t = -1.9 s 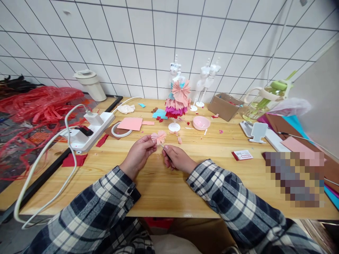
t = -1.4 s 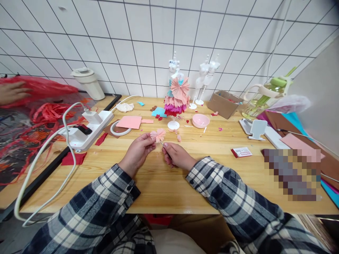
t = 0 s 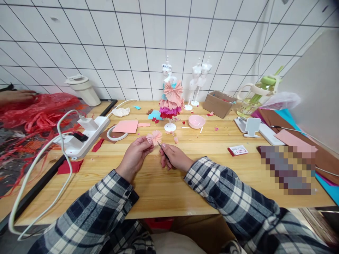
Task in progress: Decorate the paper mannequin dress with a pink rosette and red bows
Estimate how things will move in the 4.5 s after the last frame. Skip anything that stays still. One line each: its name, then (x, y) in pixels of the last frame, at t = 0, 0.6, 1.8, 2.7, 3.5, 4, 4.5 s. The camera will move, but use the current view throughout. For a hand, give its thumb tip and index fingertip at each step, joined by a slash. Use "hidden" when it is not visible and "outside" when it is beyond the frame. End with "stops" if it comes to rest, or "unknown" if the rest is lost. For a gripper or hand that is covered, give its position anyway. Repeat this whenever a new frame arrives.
pink paper rosette: (155, 138) (153, 139) (165, 151) (161, 144) (124, 151) (138, 152) (148, 157)
black thread snips: (163, 151) (177, 139) hidden hidden (172, 142) stops
left hand: (154, 142)/(151, 140) (152, 142)/(148, 139) (163, 152)/(159, 144) (146, 152)/(148, 139) (116, 152)/(121, 151) (130, 155)/(134, 153) (129, 157)/(131, 159)
right hand: (160, 143)/(162, 154) (173, 139)/(173, 143) (164, 147)/(167, 145) (171, 151)/(163, 149) (157, 152)/(155, 147) (200, 155)/(195, 148) (222, 153)/(221, 154)

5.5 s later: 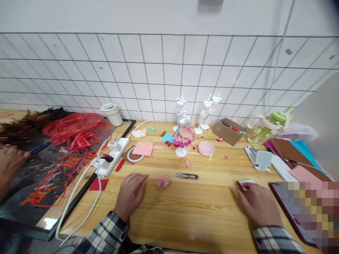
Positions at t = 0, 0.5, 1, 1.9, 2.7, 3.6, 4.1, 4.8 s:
white tape roll: (136, 155) (135, 155) (135, 158) (134, 163) (154, 176) (163, 190) (152, 185) (156, 203)
pink paper square: (143, 148) (143, 148) (142, 144) (140, 136) stops
left hand: (143, 183)/(147, 176) (136, 166)/(137, 162) unknown
right hand: (237, 192)/(243, 188) (203, 187)/(202, 180) (203, 179)/(201, 175) (202, 167)/(202, 169) (166, 189)/(169, 170) (167, 180)/(167, 183) (154, 197)/(152, 196) (159, 188)/(151, 181)

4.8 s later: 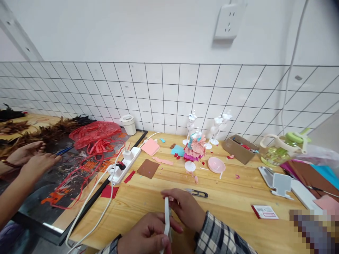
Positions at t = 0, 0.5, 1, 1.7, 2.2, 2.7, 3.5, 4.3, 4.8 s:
black thread snips: (198, 193) (198, 193) (198, 193) (198, 193) (198, 193) (199, 193) (201, 194) (175, 205) (175, 206)
white tape roll: (167, 217) (172, 200) (171, 199) (171, 198) (173, 199) (158, 185) (150, 186) (153, 187) (156, 189)
left hand: (170, 242)/outside (168, 214)/(172, 227) (168, 220)/(172, 205) (174, 218)/(177, 216) (176, 215)/(177, 211) (161, 196)/(164, 193) (162, 197)/(155, 184) (169, 196)/(159, 186) (171, 201)/(162, 188)
right hand: (170, 202)/(162, 193) (184, 187)/(176, 183) (178, 183)/(170, 180) (177, 185)/(168, 180) (177, 184)/(168, 179) (181, 181)/(178, 170) (202, 195)/(201, 196) (176, 208)/(171, 215) (176, 210)/(172, 219)

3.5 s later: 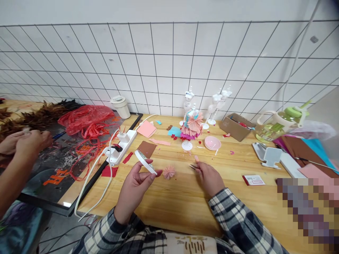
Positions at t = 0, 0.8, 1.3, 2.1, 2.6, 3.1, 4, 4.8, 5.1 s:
black thread snips: (195, 168) (169, 177) (168, 178) (179, 175) (176, 174) (176, 167) (175, 169) (169, 182) (169, 182)
white tape roll: (146, 163) (148, 164) (151, 166) (160, 171) (166, 167) (166, 166) (156, 171) (149, 172) (150, 174)
left hand: (157, 172)/(151, 162) (164, 171)/(154, 163) (166, 175)/(157, 165) (171, 187)/(170, 170) (169, 186)/(168, 173) (171, 183)/(172, 176) (165, 182)/(166, 172) (158, 175)/(159, 174) (161, 177)/(162, 177)
right hand: (197, 169)/(196, 171) (172, 180)/(167, 187) (171, 183)/(168, 190) (169, 179)/(168, 173) (167, 176)/(167, 175) (166, 168)/(166, 171) (164, 178)/(169, 180) (172, 176)/(169, 196) (171, 177)/(170, 196)

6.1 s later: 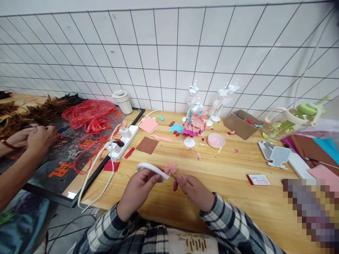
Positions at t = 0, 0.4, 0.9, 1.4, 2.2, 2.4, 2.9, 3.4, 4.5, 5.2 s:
black thread snips: (176, 179) (181, 173) (179, 174) (178, 176) (175, 182) (175, 183) (176, 180) (184, 182) (180, 170) (179, 175)
white tape roll: (153, 170) (153, 171) (156, 167) (156, 165) (157, 165) (157, 165) (159, 168) (158, 166) (166, 167) (157, 161)
left hand: (161, 176)/(163, 175) (164, 179)/(165, 177) (170, 180)/(164, 170) (170, 180)/(165, 171) (170, 179)/(165, 161) (171, 180)/(166, 161) (173, 181)/(167, 162) (173, 180)/(163, 156) (174, 179)/(173, 169) (168, 173)/(165, 168)
right hand: (176, 176)/(175, 191) (168, 179)/(172, 182) (170, 180)/(171, 183) (172, 176)/(172, 178) (174, 181)/(176, 192) (174, 181)/(177, 193) (173, 181)/(172, 188) (177, 188)/(180, 188) (172, 173)/(170, 175) (172, 179)/(172, 180)

